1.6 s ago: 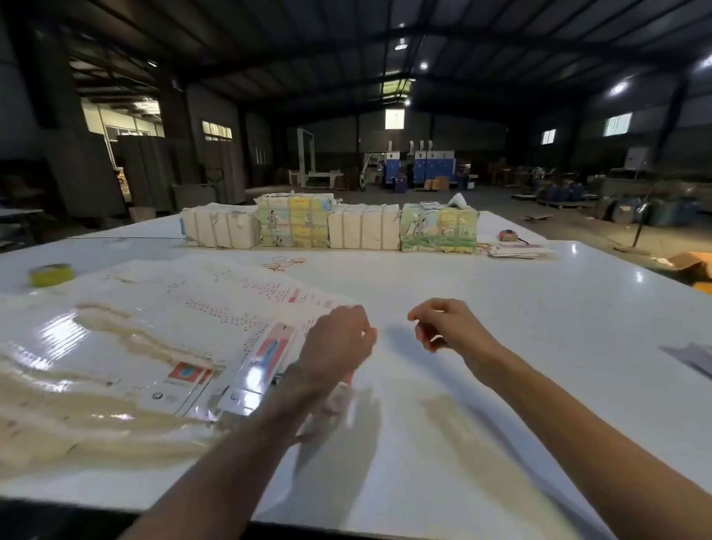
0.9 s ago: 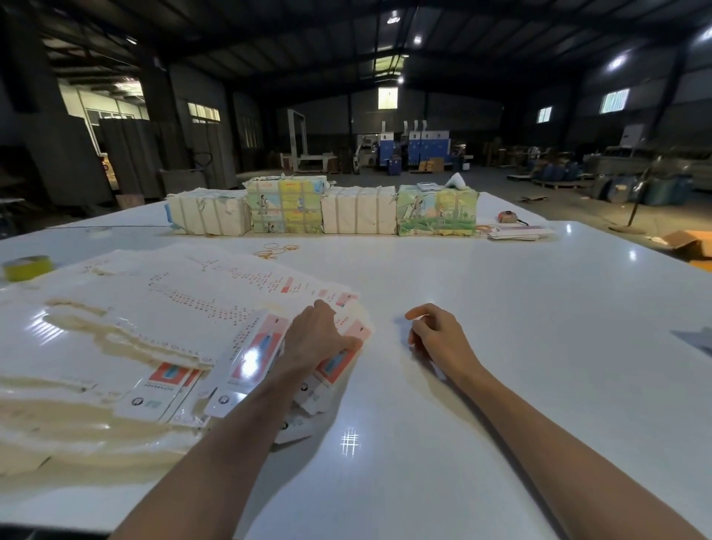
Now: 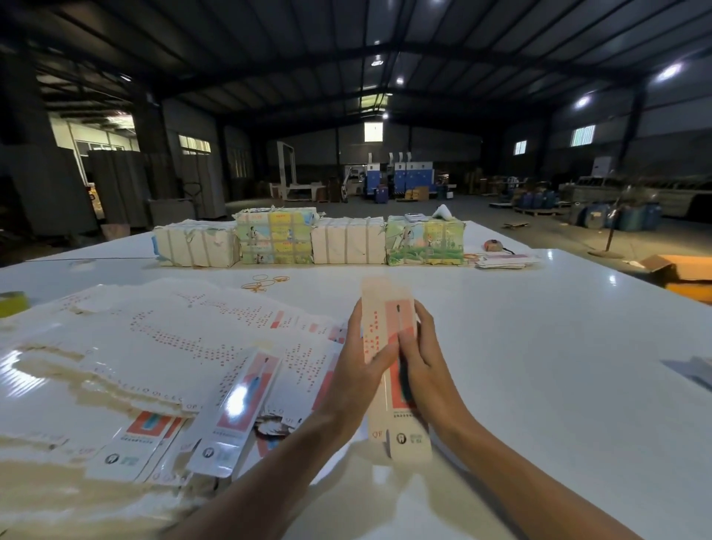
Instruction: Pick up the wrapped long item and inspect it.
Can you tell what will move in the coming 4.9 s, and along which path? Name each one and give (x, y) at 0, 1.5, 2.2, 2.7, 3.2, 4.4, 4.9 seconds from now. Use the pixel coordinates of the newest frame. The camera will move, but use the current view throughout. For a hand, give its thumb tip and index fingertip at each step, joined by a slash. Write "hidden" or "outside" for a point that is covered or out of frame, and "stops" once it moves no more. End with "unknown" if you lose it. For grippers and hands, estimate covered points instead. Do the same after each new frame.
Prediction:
long white and pink toothbrush carton: (396, 373) (398, 405) (383, 392) (390, 382) (401, 386) (391, 405) (376, 403)
right hand: (398, 325)/(408, 291) (397, 311)/(400, 335) (393, 298)/(392, 320) (399, 309)/(413, 286) (409, 306)/(402, 294) (411, 300)/(392, 306) (406, 322)/(397, 319)

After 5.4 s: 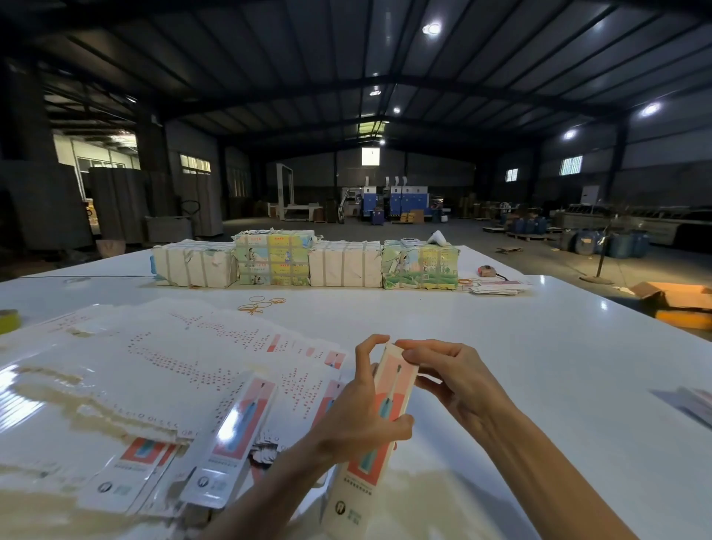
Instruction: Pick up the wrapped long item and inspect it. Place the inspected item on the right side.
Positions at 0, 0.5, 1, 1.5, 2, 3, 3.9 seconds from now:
long white and pink toothbrush carton: (374, 432) (371, 430) (390, 426) (363, 404) (681, 470) (711, 428) (711, 428)
long white and pink toothbrush carton: (323, 410) (323, 410) (323, 410) (323, 410) (323, 410) (317, 424) (374, 405)
left hand: (417, 415)/(388, 337) (409, 396)/(376, 340) (396, 374)/(367, 337) (371, 370)/(346, 343) (334, 390)/(307, 386) (346, 407)/(316, 393) (374, 347)/(393, 371)
right hand: (406, 351)/(396, 349) (394, 349)/(384, 340) (395, 346)/(399, 326) (361, 420)/(376, 357) (612, 433)/(639, 409) (479, 394)/(478, 374) (386, 352)/(385, 335)

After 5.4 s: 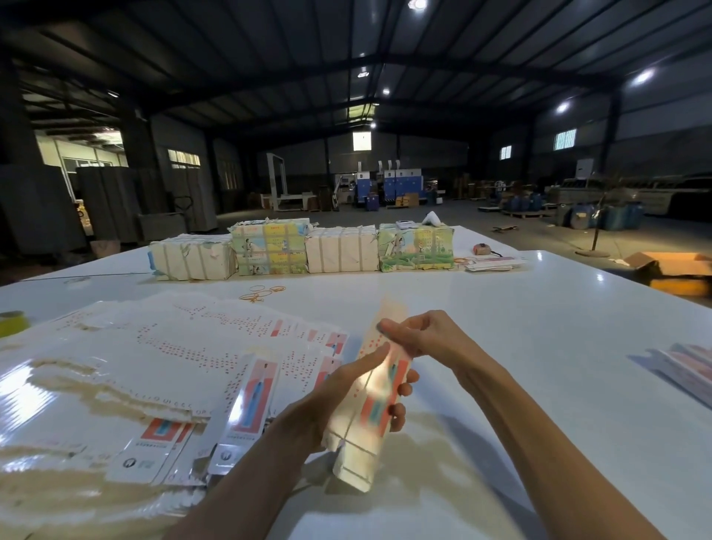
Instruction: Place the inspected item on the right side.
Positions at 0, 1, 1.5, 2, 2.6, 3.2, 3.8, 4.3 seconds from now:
long white and pink toothbrush carton: (373, 399) (360, 366) (378, 370) (374, 380) (359, 389) (361, 396) (356, 397) (359, 404)
left hand: (393, 351)/(410, 380) (357, 321)/(389, 347) (375, 321)/(379, 324) (406, 358)/(367, 300) (394, 376)/(362, 312) (402, 387)/(386, 325) (396, 385)/(377, 320) (396, 384)/(379, 320)
right hand: (383, 315)/(387, 346) (383, 311)/(391, 288) (387, 316)/(401, 285) (378, 324)/(394, 294) (377, 331)/(376, 320) (403, 319)/(391, 317) (394, 314)/(381, 317) (400, 324)/(383, 324)

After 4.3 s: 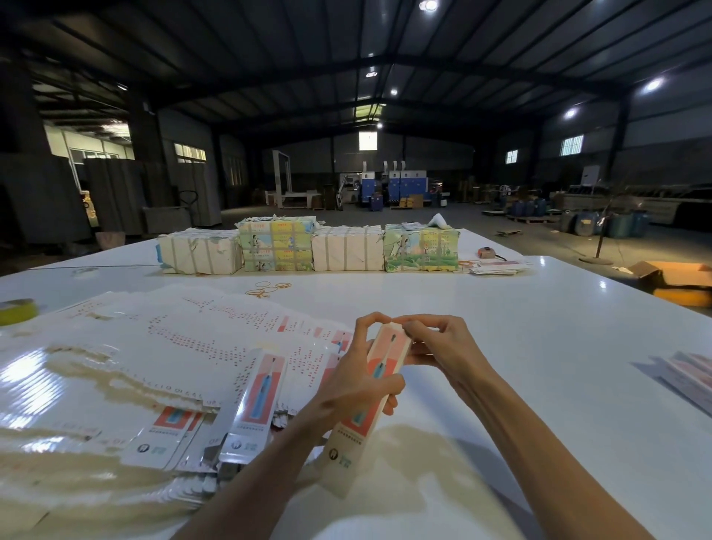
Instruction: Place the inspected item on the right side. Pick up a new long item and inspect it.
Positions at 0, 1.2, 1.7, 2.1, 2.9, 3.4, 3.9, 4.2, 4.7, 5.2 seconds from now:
long white and pink toothbrush carton: (368, 399) (363, 385) (438, 379) (687, 414) (690, 401) stops
long white and pink toothbrush carton: (254, 405) (254, 405) (254, 405) (254, 405) (237, 406) (346, 360) (385, 392) (387, 396) (385, 413) (379, 420)
left hand: (402, 382)/(387, 319) (373, 346)/(337, 323) (386, 354)/(373, 332) (323, 388)/(288, 366) (274, 375)/(238, 337) (373, 313)/(348, 294) (394, 336)/(360, 306) (400, 336)/(380, 310) (417, 358)/(392, 331) (422, 379)/(393, 333)
right hand: (407, 323)/(391, 322) (364, 353)/(380, 326) (414, 376)/(432, 363) (630, 386)/(649, 370) (465, 358)/(468, 342) (393, 347)/(386, 334) (393, 346)/(399, 322) (406, 326)/(397, 320) (420, 322)/(411, 330) (418, 336)/(408, 336)

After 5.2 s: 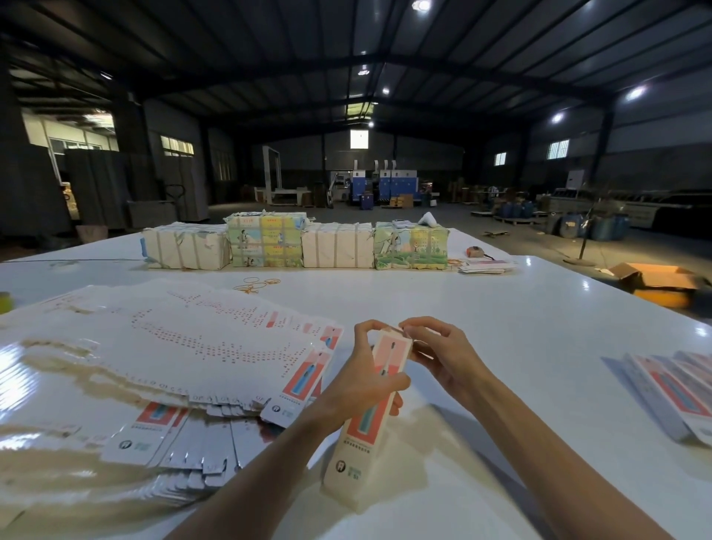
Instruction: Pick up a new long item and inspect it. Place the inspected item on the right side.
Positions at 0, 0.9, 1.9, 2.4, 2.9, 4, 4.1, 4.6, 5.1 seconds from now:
long white and pink toothbrush carton: (368, 414) (370, 409) (387, 407) (366, 367) (549, 387) (666, 392) stops
long white and pink toothbrush carton: (298, 382) (298, 382) (298, 382) (298, 382) (298, 382) (293, 388) (289, 387) (363, 359) (374, 392)
left hand: (411, 374)/(383, 328) (414, 374)/(385, 316) (395, 346)/(380, 330) (362, 332)/(357, 331) (352, 355)/(359, 339) (313, 369)/(275, 338) (308, 362)/(274, 338) (365, 332)/(362, 340) (371, 339)/(376, 353)
right hand: (407, 332)/(398, 332) (406, 331)/(398, 332) (395, 334)/(385, 335) (359, 379)/(372, 353) (526, 365)/(539, 347) (410, 348)/(409, 338) (391, 359)/(389, 356) (371, 343)/(379, 325) (387, 332)/(387, 320)

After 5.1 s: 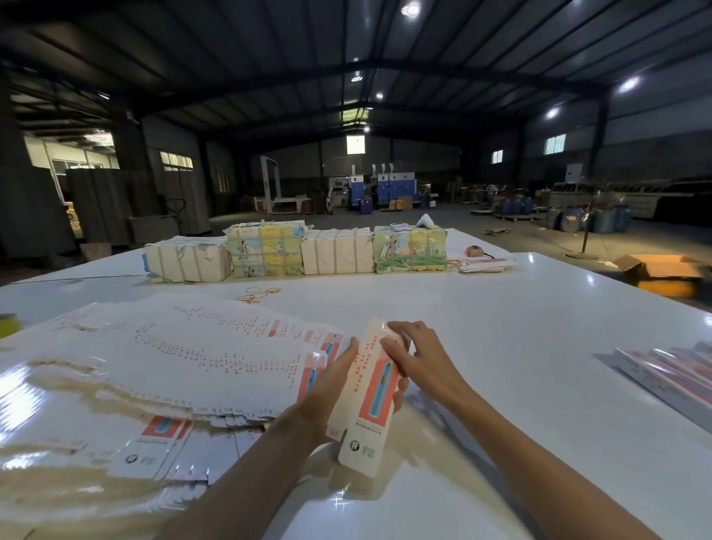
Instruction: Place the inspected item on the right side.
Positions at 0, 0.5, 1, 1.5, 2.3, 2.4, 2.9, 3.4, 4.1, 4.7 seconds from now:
long white and pink toothbrush carton: (369, 395) (371, 408) (370, 402) (368, 410) (359, 383) (359, 378) (374, 384) (380, 395) (370, 410) (358, 406)
left hand: (369, 344)/(375, 356) (389, 353)/(400, 374) (385, 348)/(406, 374) (397, 347)/(409, 379) (377, 341)/(389, 379) (369, 332)/(392, 368) (396, 346)/(343, 294) (391, 350)/(374, 312) (416, 377)/(383, 327) (403, 386)/(380, 328)
right hand: (385, 335)/(386, 323) (394, 332)/(399, 355) (391, 332)/(388, 357) (387, 334)/(387, 363) (387, 329)/(397, 310) (382, 331)/(391, 315) (389, 327)/(400, 308) (389, 332)/(393, 318) (404, 324)/(393, 323) (403, 313)/(395, 326)

